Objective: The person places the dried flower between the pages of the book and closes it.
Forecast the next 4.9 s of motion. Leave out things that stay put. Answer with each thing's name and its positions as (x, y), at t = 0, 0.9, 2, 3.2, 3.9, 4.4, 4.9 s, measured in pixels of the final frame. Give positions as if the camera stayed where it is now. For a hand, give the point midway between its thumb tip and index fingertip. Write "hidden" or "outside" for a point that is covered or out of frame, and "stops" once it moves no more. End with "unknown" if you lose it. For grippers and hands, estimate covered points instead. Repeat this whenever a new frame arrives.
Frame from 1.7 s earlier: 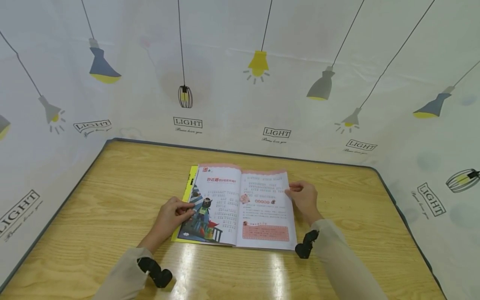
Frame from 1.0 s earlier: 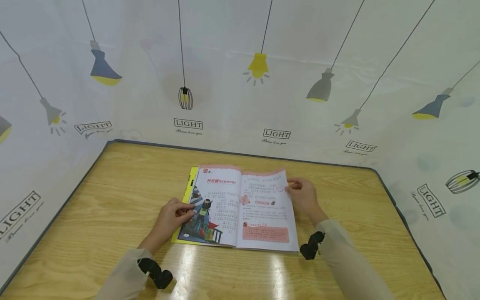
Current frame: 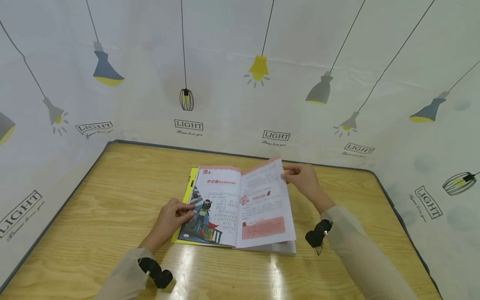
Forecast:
left hand: (197, 207) (199, 207) (235, 190) (201, 200) (199, 206) stops
right hand: (281, 170) (251, 159) (230, 158) (263, 169) (302, 189) (317, 218) (321, 240)

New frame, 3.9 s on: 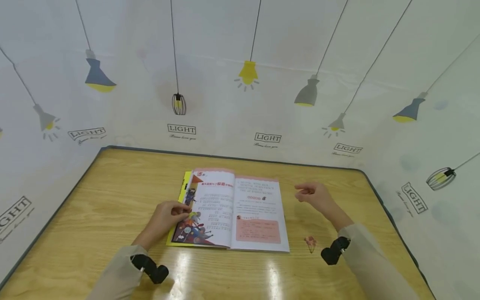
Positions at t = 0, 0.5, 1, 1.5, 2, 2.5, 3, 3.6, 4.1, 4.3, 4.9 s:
pink dried flower: (311, 243) (311, 243) (311, 243) (309, 242) (310, 241) (308, 235) (293, 218) (258, 203) (242, 200) (240, 202) (239, 204)
right hand: (293, 189) (309, 217) (314, 239) (311, 242) (310, 242) (309, 236) (294, 220) (262, 205) (245, 202) (243, 204) (241, 204)

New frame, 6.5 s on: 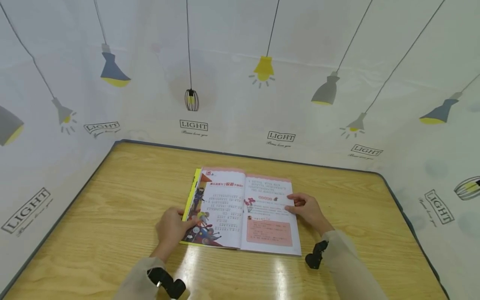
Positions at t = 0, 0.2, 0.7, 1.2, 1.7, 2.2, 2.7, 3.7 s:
yellow children's book: (242, 211) (242, 210) (243, 206) (250, 205) (263, 209) (266, 211) (269, 207) (268, 214)
left hand: (195, 214) (194, 212) (200, 198) (225, 191) (246, 191) (258, 191) (271, 206) (255, 231)
right hand: (285, 199) (285, 199) (285, 199) (286, 199) (278, 178) (258, 160) (274, 168) (289, 202)

